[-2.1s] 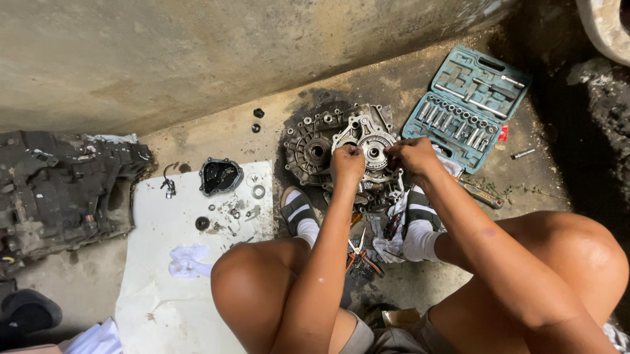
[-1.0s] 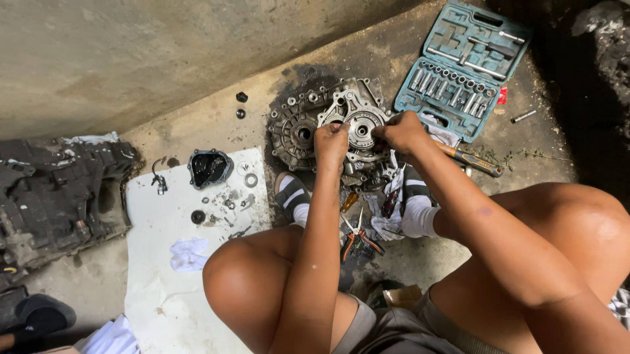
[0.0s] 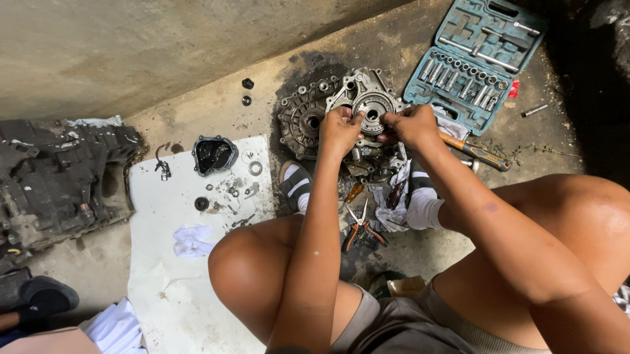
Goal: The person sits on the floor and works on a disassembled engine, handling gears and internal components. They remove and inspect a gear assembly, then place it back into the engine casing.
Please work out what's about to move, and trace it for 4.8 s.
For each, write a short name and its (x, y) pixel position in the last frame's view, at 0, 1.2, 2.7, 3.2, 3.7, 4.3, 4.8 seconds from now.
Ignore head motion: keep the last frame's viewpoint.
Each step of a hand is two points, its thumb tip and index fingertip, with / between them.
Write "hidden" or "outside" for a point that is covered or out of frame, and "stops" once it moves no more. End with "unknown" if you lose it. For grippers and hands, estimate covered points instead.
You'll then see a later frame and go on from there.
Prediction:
left hand: (363, 113)/(355, 119) (373, 108)/(364, 114) (372, 106)/(366, 107) (368, 113)/(366, 119) (369, 116)/(366, 121) (367, 120)/(367, 123) (335, 119)/(336, 117)
right hand: (386, 114)/(388, 124) (375, 139)/(379, 115) (376, 135)/(380, 115) (382, 142)/(382, 117) (377, 136)/(383, 113) (382, 144)/(387, 108) (383, 145)/(387, 106)

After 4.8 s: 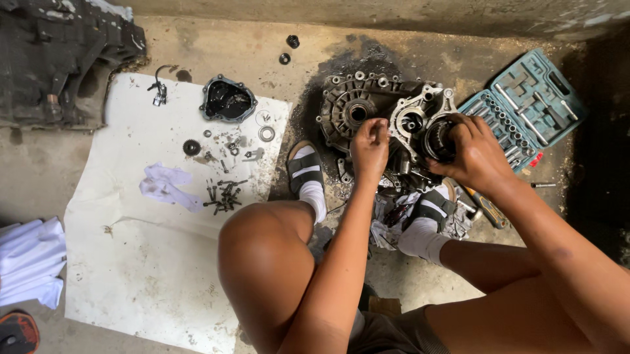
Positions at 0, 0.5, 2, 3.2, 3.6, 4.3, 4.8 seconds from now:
metal transmission casing: (384, 114) (388, 124) stops
small splined gear hub: (445, 140) (445, 140) (447, 145) (453, 149) (459, 150) stops
steel synchronizer sleeve ring: (439, 139) (440, 140) (441, 143) (445, 146) (451, 147) stops
left hand: (389, 122)/(389, 120) (409, 120)/(387, 106) (323, 101)/(310, 120) (324, 102)/(322, 126) (324, 106)/(328, 127) (325, 109)/(324, 123) (322, 108)/(323, 128)
right hand: (430, 168)/(452, 133) (433, 170)/(457, 134) (436, 174)/(455, 140) (445, 176)/(464, 163) (454, 177)/(472, 164) (454, 178)/(469, 164) (470, 177)/(471, 162)

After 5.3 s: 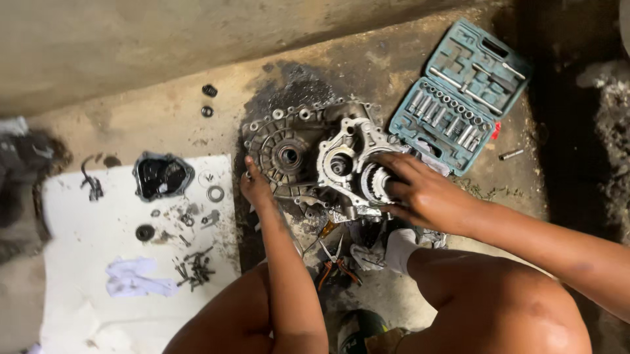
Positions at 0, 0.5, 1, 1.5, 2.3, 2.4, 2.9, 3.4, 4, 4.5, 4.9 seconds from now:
metal transmission casing: (320, 159) (304, 156) (311, 161) (310, 157) (300, 155) (302, 155) (313, 156) (318, 159) stops
small splined gear hub: (384, 185) (368, 196) (471, 164) (480, 191) (473, 242) stops
steel synchronizer sleeve ring: (376, 182) (384, 177) (384, 177) (384, 177) (384, 177) (384, 177) (384, 177) (376, 183) (377, 186) (381, 187) (381, 206)
left hand: (248, 158)/(246, 174) (237, 160)/(240, 165) (239, 160)/(246, 167) (239, 161)/(245, 162) (233, 162)/(242, 164) (233, 160)/(242, 161) (243, 162)/(249, 161) (252, 176)/(254, 180) (250, 177)/(254, 187) (252, 175)/(255, 183) (251, 174)/(255, 180)
right hand: (392, 213)/(395, 194) (378, 223)/(368, 199) (458, 191)/(464, 171) (460, 207)/(477, 197) (455, 237)/(471, 236) (456, 238)/(471, 236) (469, 220)/(478, 214) (386, 191)/(401, 207) (386, 195)/(393, 201) (389, 196)/(402, 204) (390, 210)/(400, 214)

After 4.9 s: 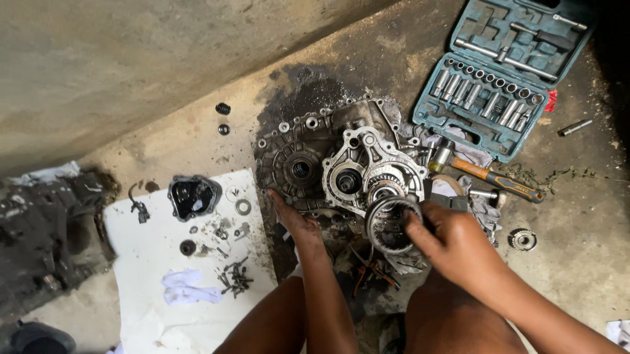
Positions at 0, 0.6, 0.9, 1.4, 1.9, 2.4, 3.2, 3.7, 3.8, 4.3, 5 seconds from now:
metal transmission casing: (335, 165) (335, 165) (329, 159) (324, 159) (322, 159) (321, 160) (328, 158) (330, 159) (332, 158) (340, 160) (337, 169)
small splined gear hub: (523, 239) (523, 239) (523, 239) (523, 239) (524, 239) (519, 270) (516, 270) (512, 266) (514, 266) (511, 266) (511, 275)
steel synchronizer sleeve ring: (394, 225) (526, 242) (527, 260) (513, 265) (511, 266) (511, 266) (510, 265) (508, 264) (509, 263) (508, 266) (506, 276)
left hand: (267, 190)/(275, 192) (263, 192)/(273, 176) (258, 190)/(274, 180) (255, 189)/(263, 181) (255, 189)/(264, 177) (254, 188)/(265, 177) (259, 190)/(270, 189) (259, 190)/(269, 178) (261, 190)/(270, 179) (267, 190)/(274, 182) (271, 188)/(278, 185)
right hand: (408, 225)/(423, 227) (531, 241)/(523, 257) (530, 256)/(519, 267) (511, 261)/(507, 278) (502, 242)/(534, 221) (499, 271)/(532, 262) (497, 272)/(528, 264) (496, 267)/(527, 262) (496, 267)/(527, 261) (494, 273)/(524, 257) (496, 237)/(525, 218)

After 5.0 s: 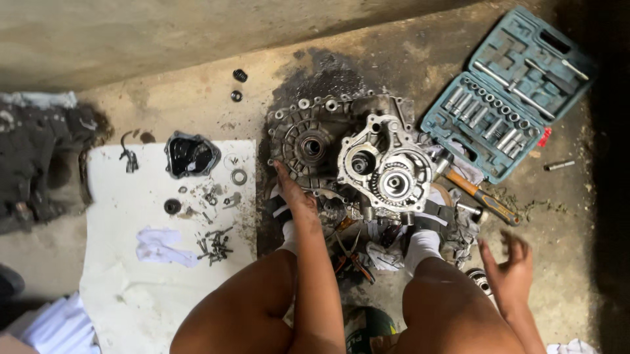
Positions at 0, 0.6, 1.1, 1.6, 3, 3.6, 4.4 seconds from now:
metal transmission casing: (345, 155) (361, 152) (364, 151) (363, 152) (349, 150) (344, 158) (344, 158)
large dark toothed gear: (395, 182) (393, 182) (405, 181) (402, 183) (581, 254) outside (372, 307)
left hand: (275, 161)/(280, 161) (279, 162)/(287, 164) (281, 162)/(289, 161) (281, 162)/(289, 162) (280, 162)/(281, 175) (487, 289)/(562, 305) (359, 273)/(389, 282)
right hand: (476, 246)/(504, 234) (393, 210)/(404, 160) (407, 219)/(418, 153) (399, 218)/(409, 161) (553, 267)/(596, 228) outside/(617, 316) (508, 300)/(540, 278)

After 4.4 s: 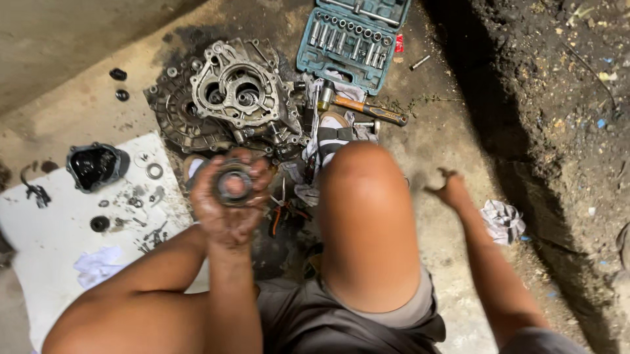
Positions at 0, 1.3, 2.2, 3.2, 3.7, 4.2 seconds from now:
small splined gear hub: hidden (517, 130) (284, 217) (280, 215) (284, 218) (295, 220)
steel synchronizer sleeve ring: hidden (505, 134) (295, 208) (284, 210) (287, 212) (302, 207)
large dark toothed gear: (233, 185) (255, 199) (294, 209) (285, 213) (287, 215) (291, 217)
left hand: (214, 162)/(242, 162) (230, 156)/(264, 175) (266, 166)/(303, 156) (256, 167)/(298, 169) (260, 167)/(301, 164) (266, 171)/(304, 167)
right hand: (418, 187)/(436, 158) (454, 182)/(461, 121) (304, 260)/(275, 177) (287, 255)/(276, 179) (294, 255)/(279, 182) (299, 255)/(295, 185)

